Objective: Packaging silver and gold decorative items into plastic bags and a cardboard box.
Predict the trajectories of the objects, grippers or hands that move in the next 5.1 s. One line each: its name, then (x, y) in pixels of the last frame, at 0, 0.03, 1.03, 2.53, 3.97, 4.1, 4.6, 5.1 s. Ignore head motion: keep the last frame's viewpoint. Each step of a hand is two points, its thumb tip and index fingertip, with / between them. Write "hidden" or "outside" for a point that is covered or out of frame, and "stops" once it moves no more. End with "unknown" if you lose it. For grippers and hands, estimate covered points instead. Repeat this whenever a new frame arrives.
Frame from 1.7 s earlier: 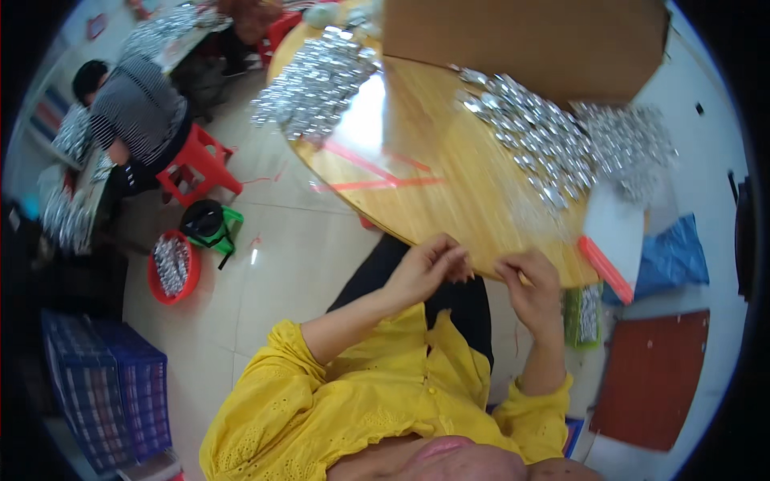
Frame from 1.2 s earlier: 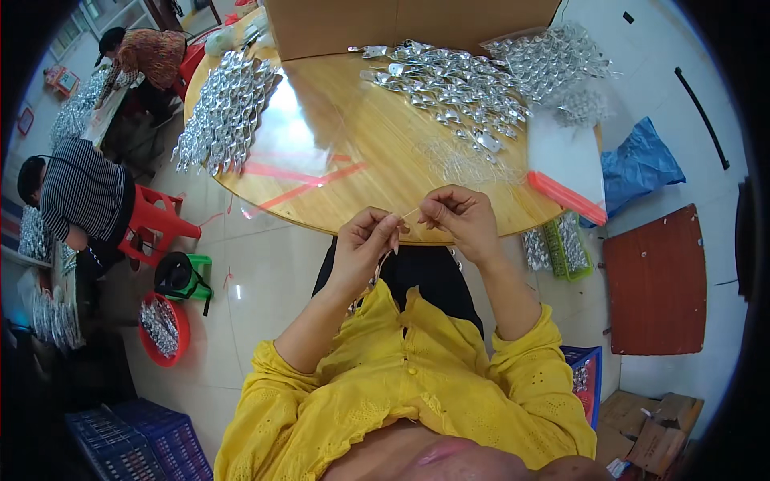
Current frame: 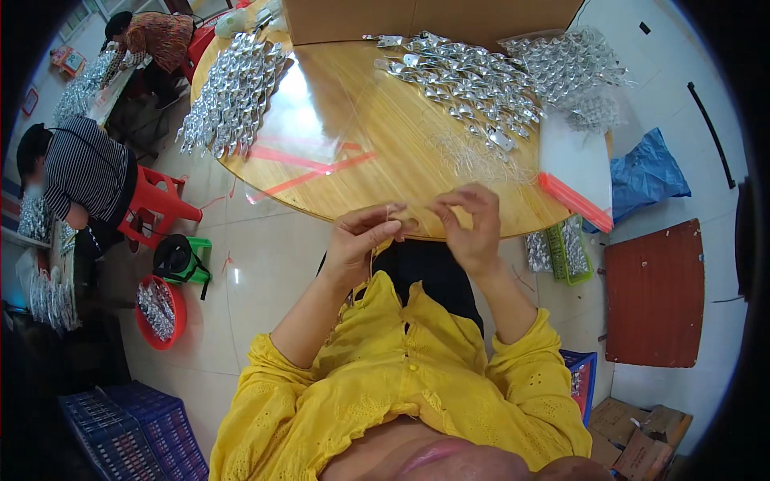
silver and gold spiral ornament: (359, 286) (358, 286) (360, 297) (311, 317) (185, 121) (180, 122) hidden hidden
thin clear string: (403, 213) (397, 213) (419, 229) (393, 259) hidden hidden hidden hidden
left hand: (393, 225)/(400, 208) (396, 226)/(401, 206) (409, 238)/(418, 238) (332, 255)/(334, 274) (227, 76)/(224, 75) (232, 66)/(214, 46) (393, 141)/(383, 41) unknown
right hand: (448, 200)/(470, 184) (443, 208)/(465, 191) (430, 249)/(413, 225) (473, 214)/(473, 216) (428, 212)/(431, 194) (424, 212)/(429, 192) (560, 293)/(572, 264) (582, 339)/(594, 329)

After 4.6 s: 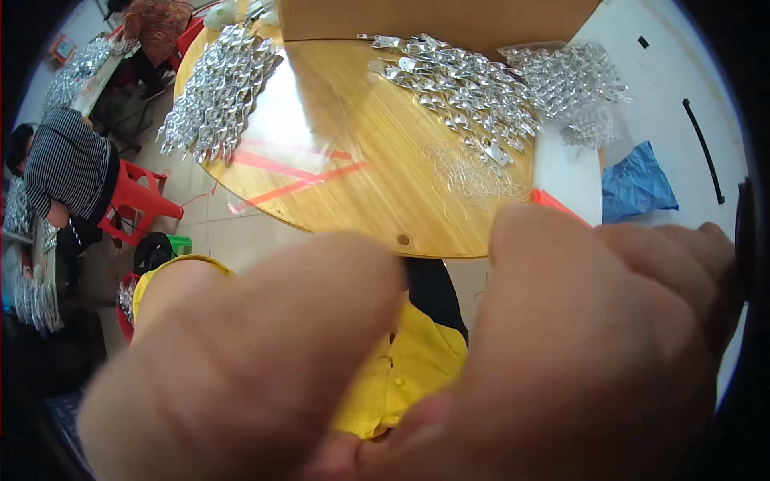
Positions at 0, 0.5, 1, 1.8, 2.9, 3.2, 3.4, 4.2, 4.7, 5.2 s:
silver and gold spiral ornament: hidden hidden hidden hidden hidden hidden hidden (427, 83) (384, 8) (388, 238)
thin clear string: hidden hidden hidden hidden (520, 161) (507, 176) (504, 179) (504, 198) (512, 195) (423, 244)
right hand: (556, 317)/(571, 293) (568, 357)/(581, 348) (486, 323)/(495, 312) (488, 218)/(487, 209) (542, 153)/(540, 142) (521, 178)/(517, 170) (525, 185)/(525, 175) (524, 200)/(524, 198) (521, 198)/(521, 196) (439, 256)/(441, 250)

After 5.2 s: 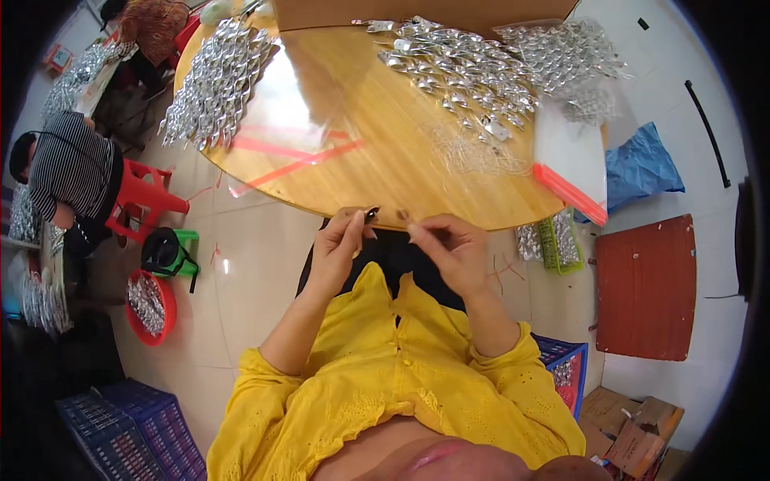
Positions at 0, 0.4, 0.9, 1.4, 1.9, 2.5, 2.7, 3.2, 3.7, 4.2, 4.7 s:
silver and gold spiral ornament: (369, 219) (356, 253) (354, 262) (361, 256) (314, 259) (319, 247) (321, 244) (326, 234) (323, 233) hidden hidden
thin clear string: (405, 222) (380, 227) (382, 221) (376, 231) (379, 199) (407, 187) (420, 195) (428, 207) (433, 205) (420, 214) (413, 206)
left hand: (367, 223)/(379, 220) (365, 225)/(382, 213) (368, 225)/(386, 215) (366, 222)/(391, 225) (320, 171)/(333, 174) (366, 183)/(371, 189) (376, 187)/(382, 193) (419, 207)/(427, 211) (410, 211)/(420, 214) (405, 206)/(415, 186) (407, 218)/(413, 216)
right hand: (423, 233)/(424, 227) (394, 247)/(395, 241) (396, 240)/(396, 234) (389, 237)/(413, 185) (448, 221)/(445, 211) (451, 195)/(453, 190) (458, 199)/(461, 192) (437, 224)/(442, 208) (454, 202)/(482, 186) (436, 223)/(479, 222) (440, 232)/(427, 205)

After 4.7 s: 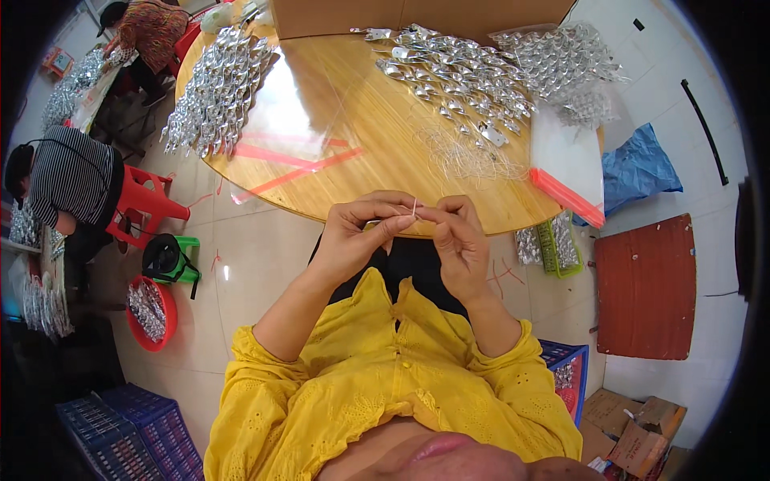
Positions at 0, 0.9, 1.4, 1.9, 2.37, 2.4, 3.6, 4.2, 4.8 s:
thin clear string: (414, 210) (411, 217) (417, 222) (422, 220) (410, 240) (408, 241) (402, 231) (397, 252) (397, 239)
left hand: (408, 222)/(414, 220) (382, 224)/(388, 231) (386, 236)/(397, 242) (399, 240)/(409, 244) (398, 245)/(408, 247) (398, 245)/(407, 247) (395, 244)/(402, 246) (395, 257)/(401, 262) (369, 248)/(374, 252)
right hand: (440, 235)/(428, 210) (455, 213)/(449, 206) (452, 209)/(444, 206) (449, 215)/(441, 210) (431, 238)/(413, 215) (427, 240)/(410, 222) (432, 241)/(420, 236) (410, 258)/(400, 238) (455, 226)/(450, 228)

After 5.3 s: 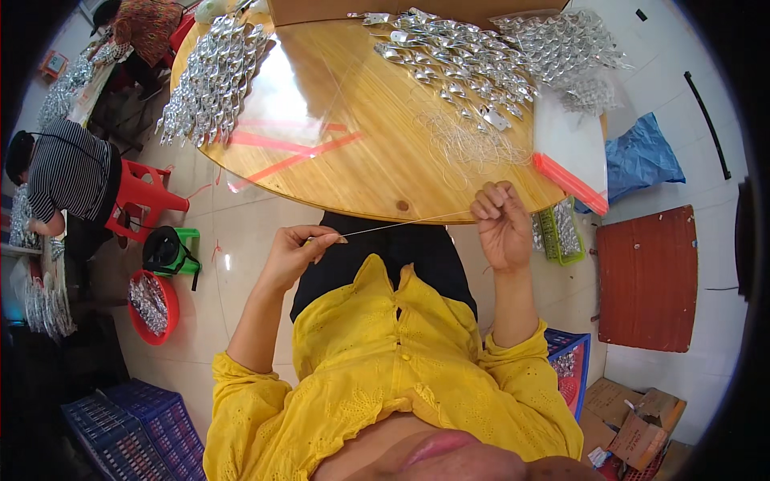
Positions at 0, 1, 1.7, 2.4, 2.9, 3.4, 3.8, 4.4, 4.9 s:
silver and gold spiral ornament: hidden (351, 232) (193, 106) hidden hidden hidden hidden hidden hidden
thin clear string: (405, 222) (429, 172) hidden hidden hidden hidden hidden hidden hidden
left hand: (335, 239)/(340, 241) (336, 272)/(345, 259) (202, 49)/(197, 49) (330, 133)/(317, 103) (334, 128)/(316, 102) (337, 128)/(319, 101) (337, 136)/(319, 107) (323, 162)/(312, 130) (314, 156)/(307, 134)
right hand: (510, 197)/(508, 196) (498, 130)/(488, 126) (436, 172)/(436, 162) (436, 167)/(437, 157) (436, 158)/(439, 147) (429, 160)/(433, 148) (434, 161)/(438, 153) (441, 89)/(445, 87) (408, 78)/(411, 76)

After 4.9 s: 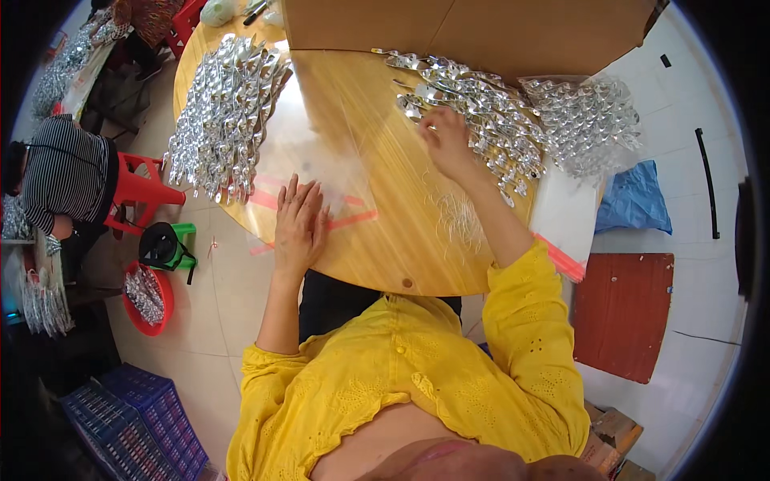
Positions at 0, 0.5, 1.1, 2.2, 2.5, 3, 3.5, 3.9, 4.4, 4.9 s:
silver and gold spiral ornament: hidden (443, 131) (441, 126) (356, 263) (359, 263) (362, 262) (364, 266) (364, 267) (366, 264) (352, 287)
thin clear string: hidden hidden (498, 219) (392, 215) (388, 218) (387, 217) (381, 234) (377, 239) (375, 218) (404, 201)
left hand: (325, 210)/(320, 188) (369, 135)/(392, 104) (393, 96)/(396, 94) (365, 211)/(378, 209) (370, 212)/(380, 209) (375, 215)/(384, 212) (376, 221)/(390, 217) (376, 219)/(391, 219) (351, 210)/(363, 207) (391, 185)/(394, 190)
right hand: (423, 131)/(427, 127) (658, 175)/(648, 167) (516, 220)/(517, 210) (406, 227)/(404, 221) (403, 231)/(403, 226) (400, 227)/(398, 223) (394, 227)/(403, 191) (386, 234)/(398, 185) (400, 230)/(401, 193) (427, 206)/(424, 200)

